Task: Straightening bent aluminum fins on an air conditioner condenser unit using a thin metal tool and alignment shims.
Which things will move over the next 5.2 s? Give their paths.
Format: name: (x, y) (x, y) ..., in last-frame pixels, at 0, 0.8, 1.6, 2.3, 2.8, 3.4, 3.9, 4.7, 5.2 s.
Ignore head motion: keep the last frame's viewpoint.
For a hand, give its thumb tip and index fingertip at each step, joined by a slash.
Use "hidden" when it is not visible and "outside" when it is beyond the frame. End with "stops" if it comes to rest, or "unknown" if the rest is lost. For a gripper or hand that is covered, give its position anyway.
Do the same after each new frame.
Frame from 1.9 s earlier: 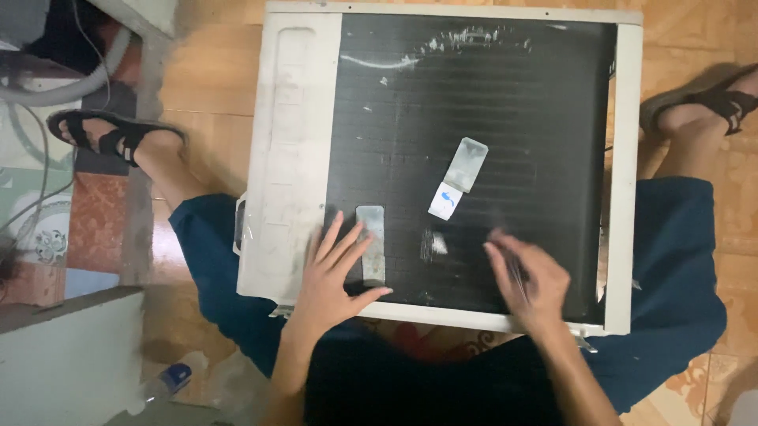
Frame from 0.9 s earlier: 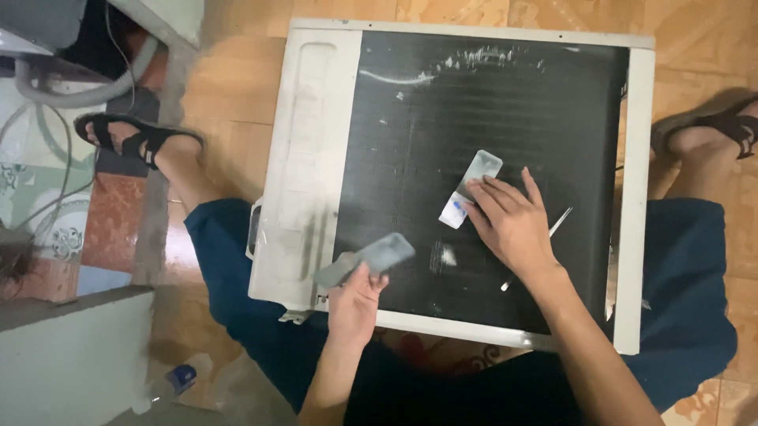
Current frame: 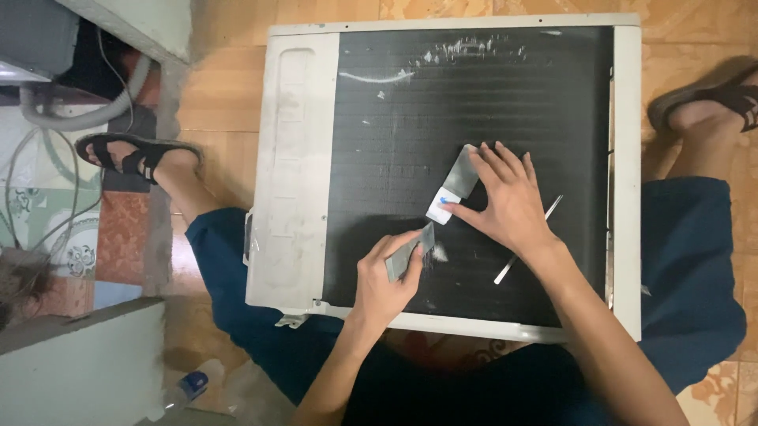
plain gray metal shim: (410, 251) (410, 248) (434, 243) (426, 256) (426, 251) (420, 253) stops
metal shim with white label: (455, 185) (469, 203) (496, 252) (502, 262) (489, 258) (471, 257) stops
left hand: (421, 248)/(421, 233) (418, 243)/(423, 228) (432, 244)/(435, 230) stops
right hand: (448, 209)/(471, 151) (473, 201)/(495, 184) (471, 254)/(489, 245) (492, 251)/(489, 292) (479, 258)/(485, 238) (467, 259)/(465, 241) (464, 250)/(457, 235) (458, 245)/(451, 233) (462, 250)/(455, 240)

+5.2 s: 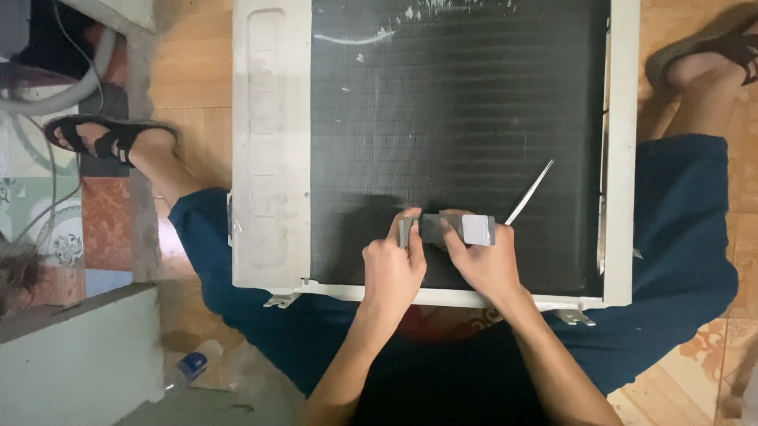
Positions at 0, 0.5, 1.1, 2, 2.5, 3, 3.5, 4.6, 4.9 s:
right hand: (450, 228)/(442, 216) (446, 225)/(440, 216) (446, 226)/(441, 217) (440, 228)/(438, 218) (439, 224)/(436, 218) (433, 222)/(430, 215) (448, 223)/(439, 216) stops

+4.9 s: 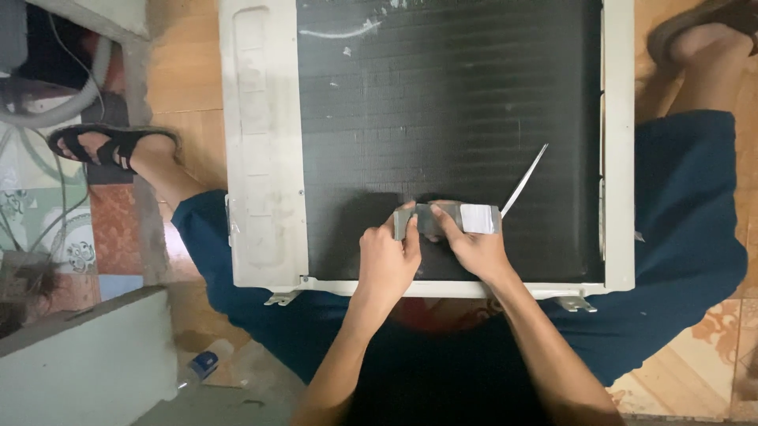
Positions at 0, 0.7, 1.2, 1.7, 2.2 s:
plain gray metal shim: (403, 222) (414, 223) (366, 223) (374, 230) (375, 230)
metal shim with white label: (457, 219) (464, 219) (481, 226) (468, 227) (480, 225)
left hand: (413, 218)/(411, 206) (419, 220)/(416, 206) (376, 221)/(376, 197) (384, 228)/(385, 207) (384, 229)/(386, 206)
right hand: (439, 212)/(433, 209) (447, 214)/(439, 211) (462, 219)/(456, 214) (448, 222)/(442, 217) (450, 220)/(450, 212)

